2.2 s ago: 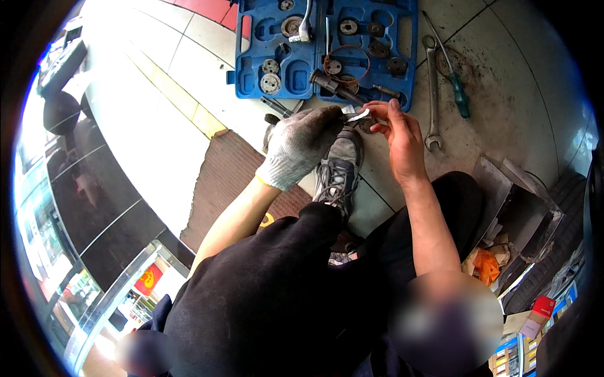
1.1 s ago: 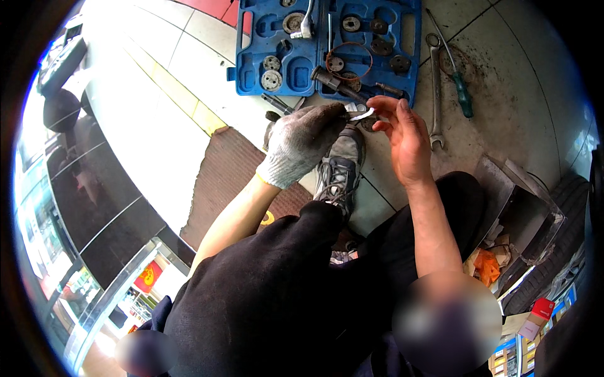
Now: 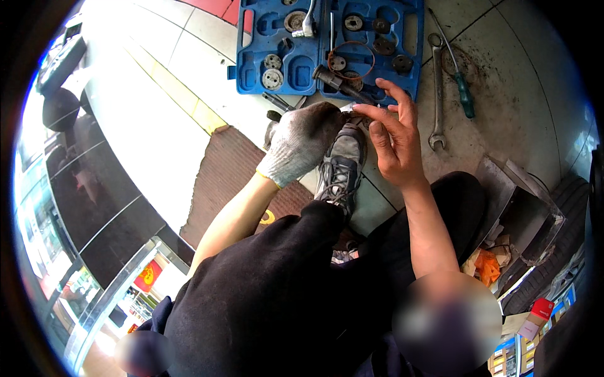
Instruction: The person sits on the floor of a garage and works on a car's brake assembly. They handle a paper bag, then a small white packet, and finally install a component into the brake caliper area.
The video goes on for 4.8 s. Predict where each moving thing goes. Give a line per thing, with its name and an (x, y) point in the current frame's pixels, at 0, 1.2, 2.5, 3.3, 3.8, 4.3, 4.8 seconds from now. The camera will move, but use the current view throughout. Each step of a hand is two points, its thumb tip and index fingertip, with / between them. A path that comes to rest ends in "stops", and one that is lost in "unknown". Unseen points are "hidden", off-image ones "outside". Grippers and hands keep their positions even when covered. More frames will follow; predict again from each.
metal caliper guide pin: (353, 116) (354, 142) (351, 111) (350, 110) (350, 109) (352, 112) (356, 116)
left hand: (337, 121)/(334, 114) (335, 142)/(338, 136) (327, 117)/(333, 100) (330, 116)/(334, 98) (332, 114)/(334, 101) (337, 113)/(340, 109) (333, 113)/(339, 115)
right hand: (370, 127)/(359, 111) (374, 125)/(355, 132) (419, 100)/(368, 96) (424, 101)/(370, 98) (396, 117)/(364, 102) (358, 138)/(357, 108) (357, 141)/(354, 113)

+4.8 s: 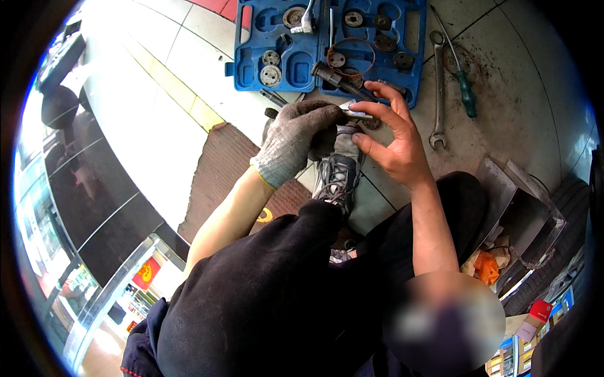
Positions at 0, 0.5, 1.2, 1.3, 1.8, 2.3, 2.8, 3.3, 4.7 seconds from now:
left hand: (332, 111)/(338, 113) (326, 109)/(340, 120) (336, 114)/(348, 124) (340, 118)/(348, 124) (347, 122)/(347, 111) (344, 125)/(343, 114) (338, 112)/(340, 115) (338, 113)/(335, 110) (344, 125)/(344, 111)
right hand: (357, 140)/(354, 111) (356, 139)/(354, 111) (376, 113)/(359, 108) (378, 111)/(361, 107) (387, 110)/(365, 107) (397, 107)/(363, 108) (380, 117)/(357, 111) (374, 119)/(357, 111) (374, 111)/(358, 112)

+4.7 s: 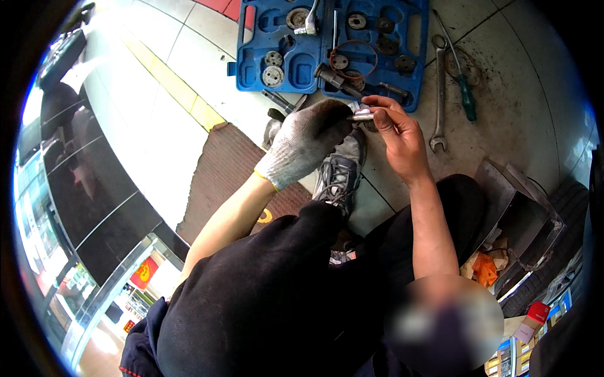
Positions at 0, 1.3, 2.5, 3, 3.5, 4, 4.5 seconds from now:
metal caliper guide pin: (361, 118) (357, 111) (348, 99) (353, 104) (356, 109) (345, 112) (342, 122)
left hand: (345, 127)/(345, 113) (341, 123)/(339, 115) (331, 116)/(329, 106) (334, 115)/(334, 109) (332, 122)/(337, 108) (326, 106)/(330, 116) (319, 116)/(323, 112)
right hand: (377, 114)/(360, 114) (393, 109)/(364, 109) (375, 128)/(351, 125) (387, 123)/(355, 119) (390, 121)/(359, 116) (375, 126)/(365, 93) (369, 141)/(349, 116)

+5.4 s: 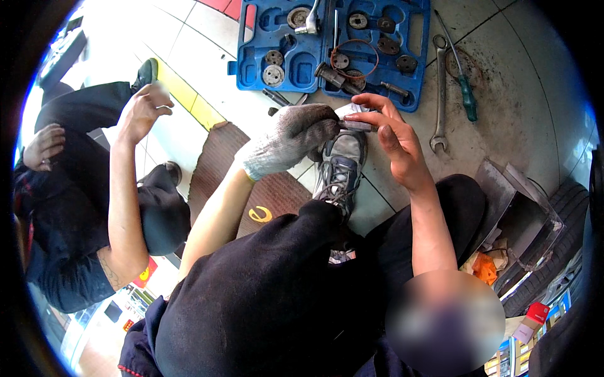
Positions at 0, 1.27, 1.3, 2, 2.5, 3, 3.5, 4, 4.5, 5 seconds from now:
metal caliper guide pin: (353, 125) (351, 126) (351, 126) (336, 121) (340, 129) (353, 131) (358, 124) (354, 116) (346, 114) (347, 117)
left hand: (334, 129)/(335, 121) (325, 115)/(331, 115) (324, 116)/(330, 115) (314, 100)/(319, 118) (316, 105)/(319, 124) (327, 121)/(330, 122) (334, 132)/(338, 116) (329, 122)/(335, 103) (327, 104)/(330, 117) (328, 103)/(331, 114)
right hand: (388, 131)/(351, 122) (397, 120)/(348, 120) (397, 120)/(348, 120) (357, 151)/(341, 121) (359, 150)/(341, 124) (395, 136)/(347, 125) (397, 114)/(356, 107) (401, 104)/(358, 107) (403, 109)/(362, 88) (392, 122)/(351, 113)

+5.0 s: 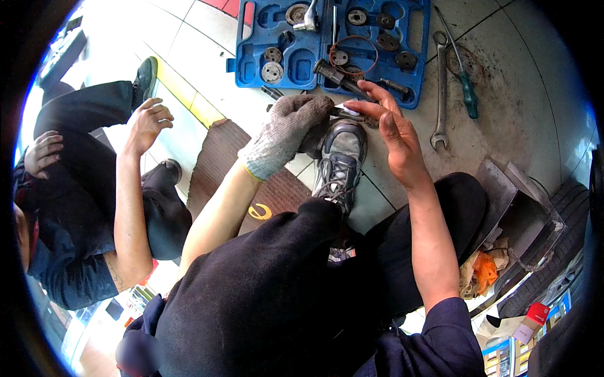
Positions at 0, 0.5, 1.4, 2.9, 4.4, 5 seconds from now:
left hand: (326, 100)/(330, 111) (316, 96)/(321, 103) (337, 119)/(336, 112) (315, 105)/(329, 110) (329, 121)/(337, 103) (330, 124)/(337, 105)
right hand: (391, 119)/(350, 110) (379, 134)/(347, 102) (394, 116)/(357, 113) (356, 136)/(345, 105) (394, 95)/(358, 108) (399, 105)/(354, 108)

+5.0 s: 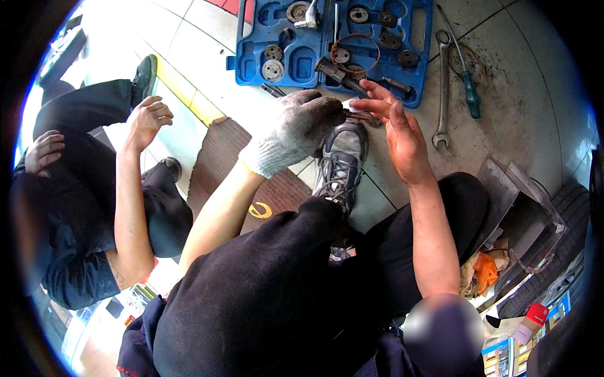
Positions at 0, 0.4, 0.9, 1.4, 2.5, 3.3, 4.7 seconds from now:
left hand: (331, 123)/(338, 104) (332, 124)/(340, 106) (333, 122)/(341, 106) (333, 124)/(339, 106) (329, 104)/(336, 108) (346, 121)/(344, 111) (329, 111)/(329, 105)
right hand: (402, 104)/(355, 107) (398, 103)/(354, 110) (398, 108)/(351, 107) (397, 115)/(350, 108) (360, 129)/(349, 110) (393, 115)/(363, 108) (383, 115)/(353, 109)

